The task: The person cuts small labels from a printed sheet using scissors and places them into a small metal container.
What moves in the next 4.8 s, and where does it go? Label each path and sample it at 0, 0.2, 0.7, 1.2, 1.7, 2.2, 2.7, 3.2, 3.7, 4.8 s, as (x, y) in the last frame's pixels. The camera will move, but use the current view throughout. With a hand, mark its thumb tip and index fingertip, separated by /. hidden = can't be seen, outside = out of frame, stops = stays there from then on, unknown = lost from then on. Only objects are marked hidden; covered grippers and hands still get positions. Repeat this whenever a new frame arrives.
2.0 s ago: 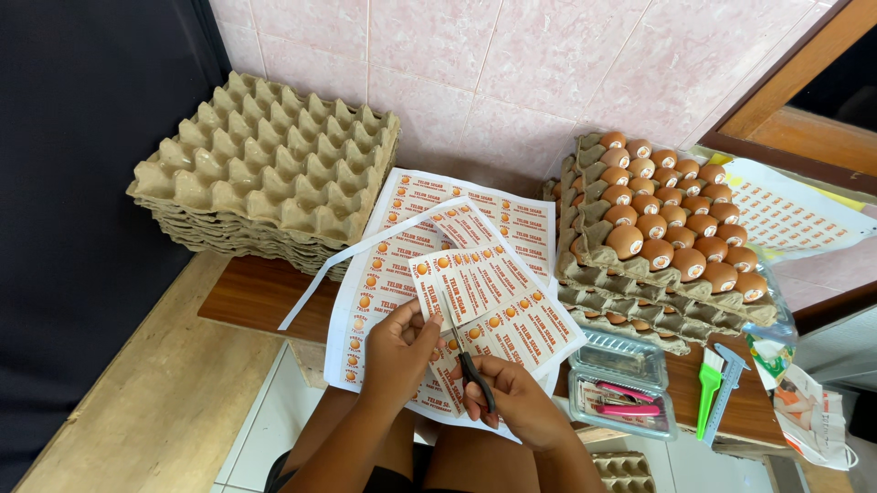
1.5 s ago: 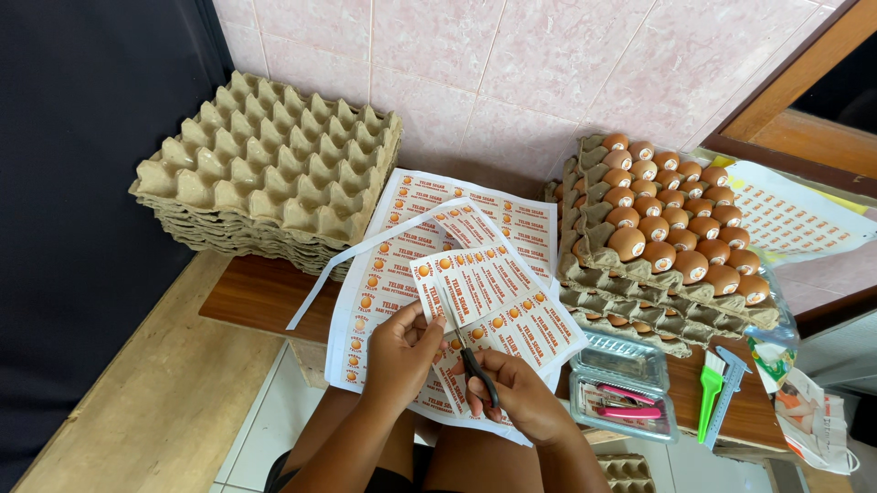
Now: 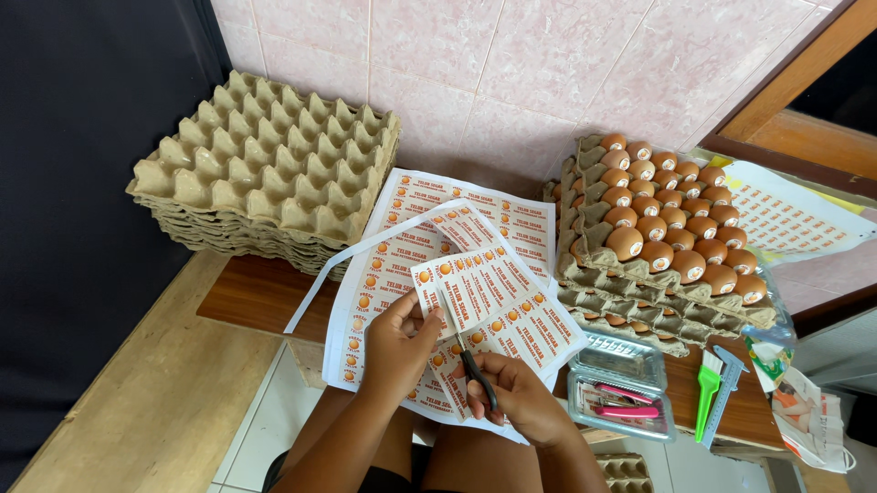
small cut label: (433, 297) (436, 298) (437, 297) (439, 299) (436, 304) (440, 310) (441, 312) (441, 312) stops
left hand: (442, 313)/(443, 294) (443, 313)/(447, 294) (444, 314)/(447, 292) (447, 317)/(450, 297) (440, 305)/(443, 286) (443, 309)/(445, 290) (445, 312)/(448, 290) (445, 312)/(448, 290) (445, 312)/(450, 292) (448, 317)/(436, 276)

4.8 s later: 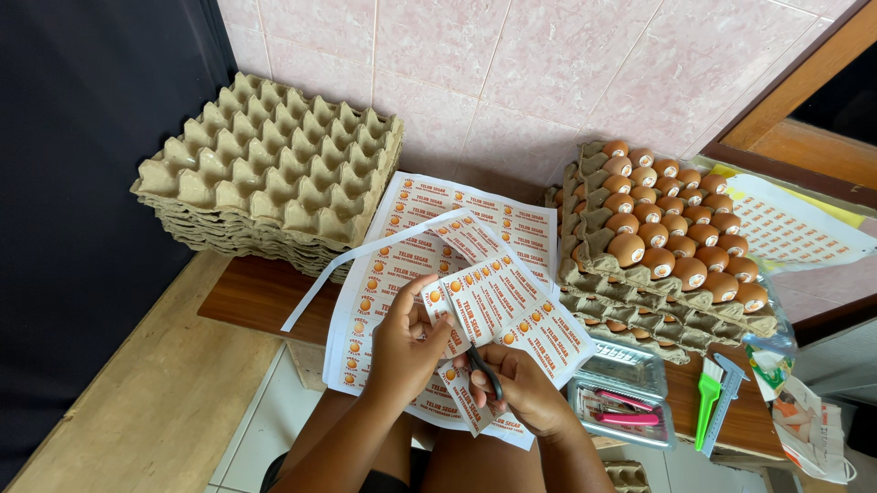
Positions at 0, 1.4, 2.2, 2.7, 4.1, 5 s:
left hand: (450, 320)/(439, 279) (456, 324)/(443, 286) (444, 310)/(441, 294) (446, 312)/(444, 292) (448, 314)/(441, 291) (449, 316)/(441, 300)
right hand: (471, 372)/(456, 369) (477, 374)/(478, 384) (479, 379)/(475, 356) (483, 373)/(464, 328) (480, 378)/(471, 336) (477, 378)/(471, 326)

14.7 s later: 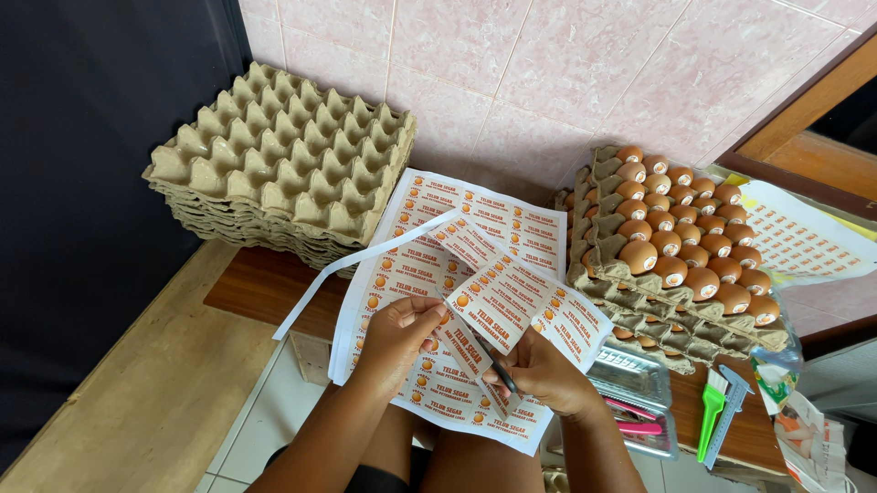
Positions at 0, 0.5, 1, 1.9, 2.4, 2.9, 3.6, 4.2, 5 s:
black and pink scissors: (493, 363) (495, 361) (498, 360) (496, 358) (494, 357) (477, 345) (497, 314) (492, 300) hidden
partly cut printed label sheet: (521, 297) (521, 297) (521, 294) (519, 294) (520, 291) (517, 284) (509, 282) (536, 292) (536, 292)
small cut label: (462, 345) (464, 345) (467, 347) (463, 346) (461, 343) (451, 332) (451, 303) (464, 304) (515, 315)
left hand: (443, 308)/(444, 309) (443, 311)/(445, 312) (445, 311)/(444, 313) (444, 312)/(444, 313) (442, 309)/(440, 311) (427, 305)/(424, 306) (423, 297)/(419, 291) (435, 301)/(429, 289) (512, 318)/(510, 298)
right hand: (482, 377)/(480, 320) (488, 377)/(482, 314) (492, 377)/(480, 325) (492, 376)/(482, 323) (487, 375)/(475, 320) (474, 364)/(474, 337) (506, 333)/(507, 306) (505, 322)/(501, 300) (538, 310)/(536, 307)

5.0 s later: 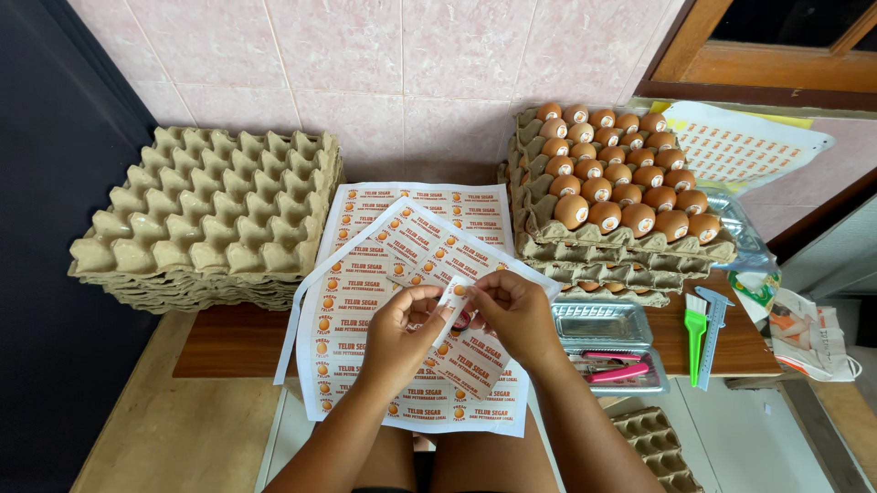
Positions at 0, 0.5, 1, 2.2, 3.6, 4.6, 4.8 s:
small cut label: (449, 307) (515, 318) (541, 327) (574, 369) hidden hidden hidden
left hand: (444, 311)/(441, 292) (503, 330)/(498, 308) (523, 339)/(530, 324) (554, 370)/(553, 372) (642, 414)/(638, 385) (432, 365)/(441, 382) (438, 370)/(441, 386)
right hand: (470, 296)/(470, 293) (549, 294)/(544, 298) (599, 340)/(599, 336) (622, 379)/(609, 362) (619, 380)/(618, 372) (458, 318)/(458, 298) (448, 314)/(453, 305)

